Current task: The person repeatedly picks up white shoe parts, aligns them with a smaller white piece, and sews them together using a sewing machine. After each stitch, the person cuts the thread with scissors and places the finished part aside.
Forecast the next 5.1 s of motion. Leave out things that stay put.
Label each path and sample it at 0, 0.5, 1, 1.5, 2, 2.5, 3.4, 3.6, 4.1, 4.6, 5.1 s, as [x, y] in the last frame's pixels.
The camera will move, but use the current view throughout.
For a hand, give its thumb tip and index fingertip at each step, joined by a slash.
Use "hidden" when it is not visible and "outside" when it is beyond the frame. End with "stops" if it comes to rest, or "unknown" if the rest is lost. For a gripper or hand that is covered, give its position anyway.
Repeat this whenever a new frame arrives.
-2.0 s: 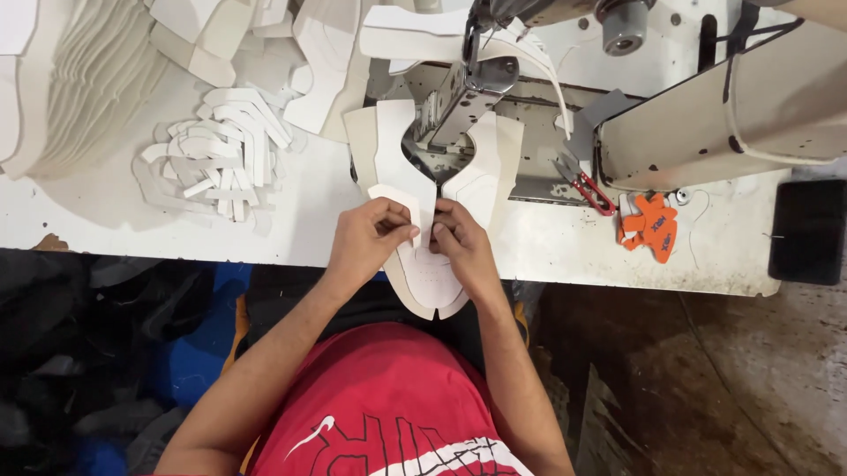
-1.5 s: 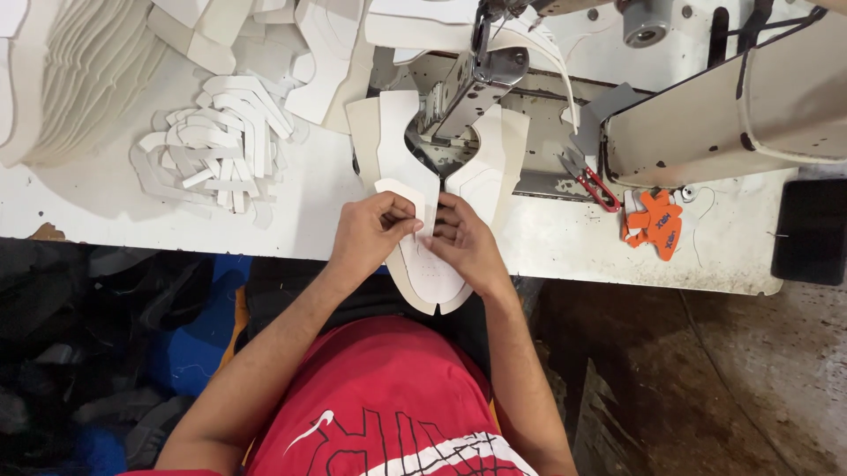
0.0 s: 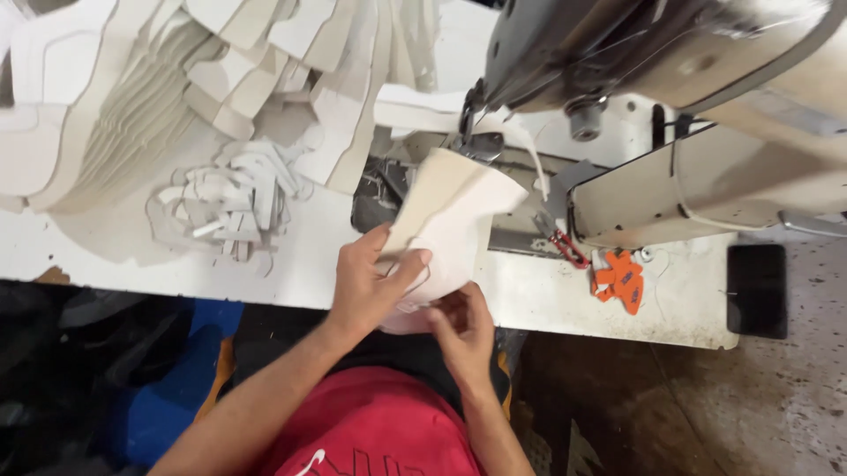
white and cream shoe upper: [443, 238] [444, 210] [444, 173] [439, 168] [441, 181] [450, 178] [481, 166] stops
white and cream shoe upper: [450, 112] [450, 112] [450, 112] [450, 112] [450, 112] [450, 112] [450, 112] [450, 112] [340, 15] [292, 8] outside
black scissors: hidden hidden hidden hidden [474, 235] [458, 253] [435, 279] [453, 287] [423, 270] [405, 215] [420, 232]
small white curved strip: [414, 271] [430, 200] [424, 146] [430, 137] hidden hidden hidden hidden hidden hidden hidden
left hand: [425, 251]/[423, 231] [465, 186]/[465, 148] [468, 133]/[478, 107] [467, 128]/[468, 89] [472, 137]/[457, 110] [476, 117]/[456, 88] [468, 146]/[443, 115] [382, 109]/[376, 94] [371, 73]/[336, 36] [351, 107]/[305, 92] [305, 48]/[250, 10]
right hand: [434, 303]/[449, 272] [455, 216]/[446, 215] [460, 159]/[446, 160] [464, 152]/[453, 157] [491, 141]/[471, 163] [560, 160]/[529, 172] [436, 285]/[447, 264] [445, 302]/[452, 277] [415, 306]/[425, 288] [383, 252]/[411, 226] [401, 254]/[426, 237]

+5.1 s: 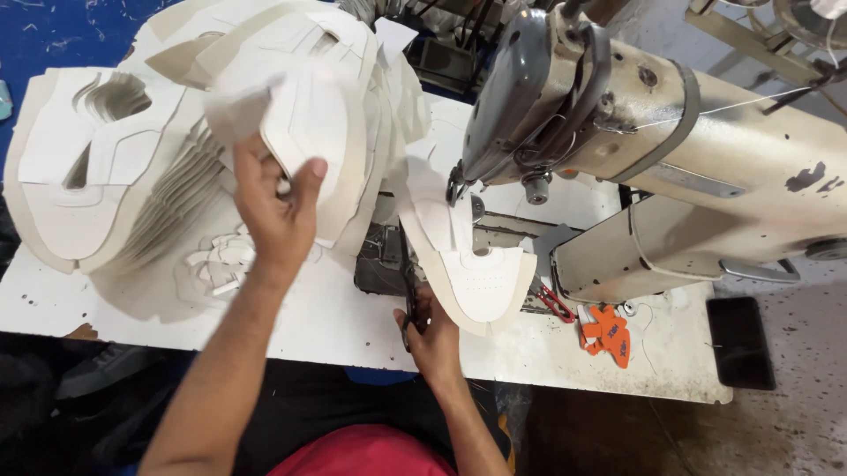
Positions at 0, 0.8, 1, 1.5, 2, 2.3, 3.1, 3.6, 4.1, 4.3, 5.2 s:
white and cream shoe upper: [457, 238] [465, 227] [475, 230] [461, 229] [471, 211] [475, 205] [416, 213] [445, 247] [444, 239] [446, 231] [459, 212]
white and cream shoe upper: [298, 119] [297, 80] stops
black scissors: [409, 291] [423, 312] stops
left hand: [317, 155]/[279, 132] [455, 217]/[442, 185] [453, 221]/[439, 193] [445, 230]/[435, 197] [449, 210]/[441, 165] [449, 207]/[444, 154] [420, 262]/[420, 234] [436, 261]/[423, 227] [439, 256]/[434, 230] [446, 242]/[440, 217] [450, 235]/[433, 199]
right hand: [394, 312]/[416, 296] [519, 278]/[521, 239] [504, 276]/[534, 243] [480, 293]/[501, 257] [482, 271]/[502, 233] [486, 259]/[506, 218] [662, 284]/[713, 263] [650, 281]/[717, 263] [471, 280]/[467, 273] [479, 264]/[474, 257] [463, 241]/[453, 247]

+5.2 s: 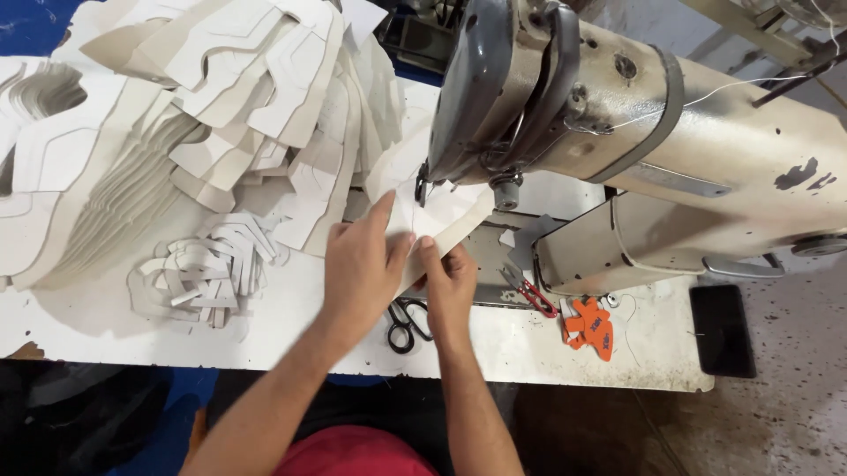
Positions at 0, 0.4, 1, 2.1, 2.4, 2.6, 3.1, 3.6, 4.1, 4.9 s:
white and cream shoe upper: [423, 205] [414, 196] [426, 188] [403, 204] stops
white and cream shoe upper: [46, 165] [46, 165] [46, 165] outside outside [162, 329] [376, 309] [385, 317] [385, 313] [378, 306]
small white curved strip: hidden hidden hidden hidden hidden hidden hidden hidden [234, 253] [365, 304]
left hand: [412, 232]/[393, 193] [405, 223]/[390, 188] [408, 165]/[420, 154] outside [41, 218]/outside [181, 315]/[163, 261] [365, 332]/[363, 304] [252, 264]/[231, 258] [256, 274]/[249, 273] [368, 330]/[363, 321]
right hand: [430, 236]/[420, 242] [425, 224]/[452, 179] [441, 249]/[477, 214] [440, 319]/[437, 306] [359, 350]/[348, 344] [362, 345]/[327, 340] [414, 349]/[431, 313] [390, 337]/[396, 317] [390, 336]/[397, 315] [391, 326]/[387, 307]

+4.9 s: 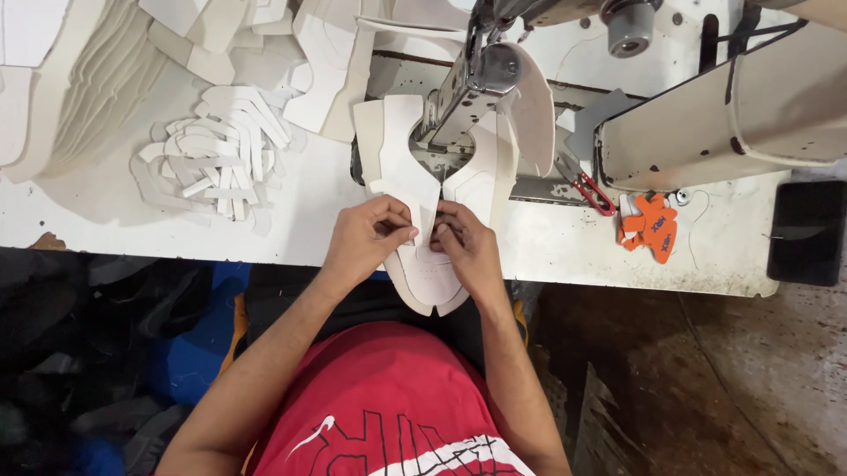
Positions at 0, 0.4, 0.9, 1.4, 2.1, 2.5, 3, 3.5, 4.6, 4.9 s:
white and cream shoe upper: [434, 201] [430, 202] [435, 200] [429, 204] [460, 209] [457, 164] [456, 112] [449, 93] [477, 94] [501, 95]
small white curved strip: [410, 201] [407, 202] [414, 204] [412, 214] [433, 231] [437, 155] [434, 86] [430, 52] hidden hidden
left hand: [414, 230]/[408, 220] [415, 233]/[409, 222] [395, 228]/[381, 213] [413, 206]/[405, 186] [445, 208]/[436, 185] [478, 135]/[469, 84] [486, 70]/[498, 38] [477, 50]/[493, 26] [484, 71]/[462, 31] [490, 82]/[460, 42]
right hand: [439, 227]/[433, 206] [435, 233]/[431, 206] [422, 249]/[438, 207] [421, 265]/[444, 214] [463, 262]/[475, 232] [465, 175]/[459, 172] [470, 109]/[455, 109] [466, 80]/[450, 82] [601, 132]/[578, 133] [484, 221]/[491, 199]

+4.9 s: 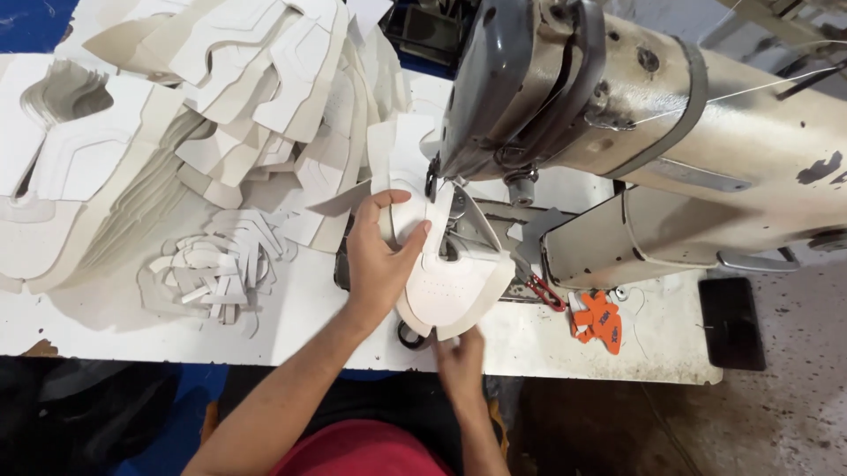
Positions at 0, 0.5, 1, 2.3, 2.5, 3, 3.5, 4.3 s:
white and cream shoe upper: [417, 205] [366, 187] [250, 93] [243, 61] stops
white and cream shoe upper: [434, 231] [427, 231] [427, 231] [452, 225] [447, 228] [444, 223] [454, 202] [399, 249]
black scissors: [410, 331] [407, 338] [387, 304] [395, 318] stops
left hand: [423, 225]/[399, 200] [359, 168]/[349, 192] [317, 183]/[277, 162] [432, 218]/[417, 176] [428, 225]/[412, 195] [420, 226]/[411, 192] [427, 209]/[417, 162] [381, 225]/[379, 206]
right hand: [440, 322]/[445, 303] [406, 348]/[413, 331] [375, 331]/[391, 316] [486, 279]/[514, 244] [479, 282]/[505, 244] [472, 275]/[498, 233] [483, 244]/[507, 204] [666, 270]/[728, 250]

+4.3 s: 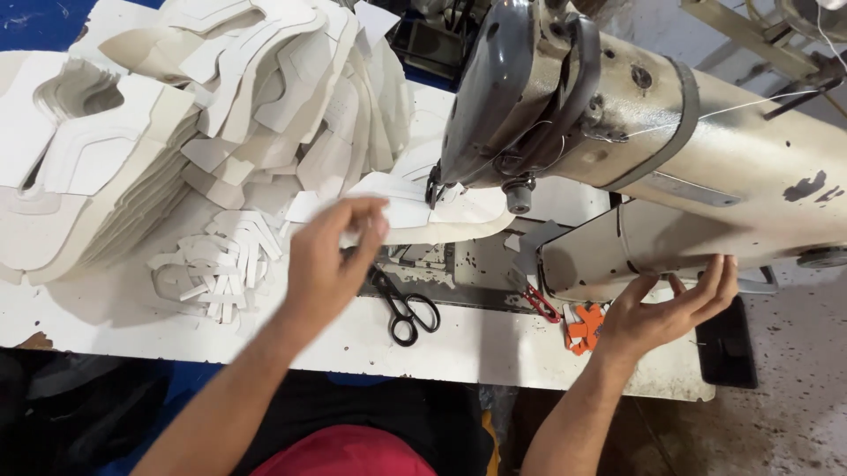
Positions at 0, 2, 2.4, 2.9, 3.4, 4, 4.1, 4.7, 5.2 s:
white and cream shoe upper: [404, 205] [404, 205] [404, 205] [404, 244] [412, 217] [422, 208] [423, 201] [429, 197] [425, 187]
right hand: [655, 275]/[714, 255] [467, 317]/[463, 307] [471, 312]/[467, 304] [443, 276]/[437, 267] [454, 250]/[449, 245] [455, 228]/[447, 233] [453, 228]/[443, 229] [438, 229]/[460, 193] [448, 223]/[471, 190]

